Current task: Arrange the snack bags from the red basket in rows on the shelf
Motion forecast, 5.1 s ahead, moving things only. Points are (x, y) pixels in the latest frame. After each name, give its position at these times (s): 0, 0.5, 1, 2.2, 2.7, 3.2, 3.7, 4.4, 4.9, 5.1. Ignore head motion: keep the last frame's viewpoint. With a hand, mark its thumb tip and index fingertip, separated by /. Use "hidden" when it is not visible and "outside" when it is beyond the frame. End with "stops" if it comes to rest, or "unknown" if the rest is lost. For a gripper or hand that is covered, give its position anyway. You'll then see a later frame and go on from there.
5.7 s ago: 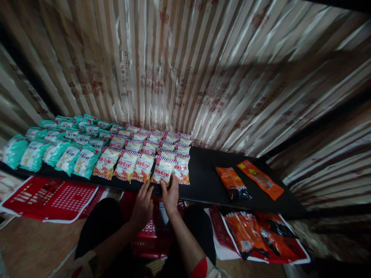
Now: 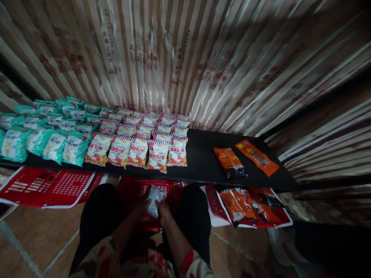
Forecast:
white and orange snack bag with striped edges: (154, 201) (153, 203) (155, 204) (156, 201) (156, 201) (156, 202) (154, 204) (150, 209) (150, 206) (150, 205)

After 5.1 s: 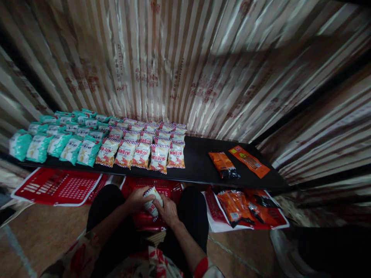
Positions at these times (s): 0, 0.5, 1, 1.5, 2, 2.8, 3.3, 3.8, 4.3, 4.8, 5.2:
white and orange snack bag with striped edges: (152, 202) (159, 197) (165, 191) (172, 186) (179, 176) (185, 164) (180, 161) stops
left hand: (153, 197)/(152, 196) (156, 190)/(155, 186) (164, 191)/(161, 187) (170, 196)/(167, 185) (176, 185)/(173, 178) (177, 187)/(180, 174) (171, 187)/(176, 175) (170, 185)/(175, 175) (172, 184)/(179, 174) (173, 179)/(178, 170) (174, 176)/(181, 170)
right hand: (155, 200)/(156, 199) (164, 193)/(162, 196) (171, 190)/(166, 189) (179, 186)/(172, 185) (183, 185)/(181, 180) (187, 169)/(187, 168) (183, 165)/(184, 164) (180, 166)/(180, 164) (182, 164)/(187, 158) (186, 162)/(186, 157) (186, 156)/(184, 153)

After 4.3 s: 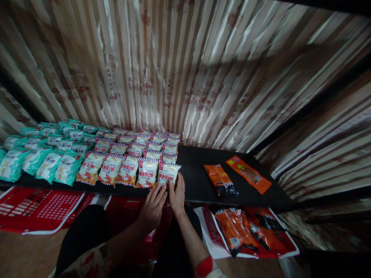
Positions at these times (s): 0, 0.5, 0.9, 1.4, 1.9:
left hand: (160, 205)/(168, 193) (162, 199)/(167, 188) (163, 195)/(171, 187) stops
right hand: (172, 181)/(178, 173) (176, 178)/(177, 171) (177, 170)/(175, 167) (175, 170)/(174, 166) (180, 168)/(177, 167)

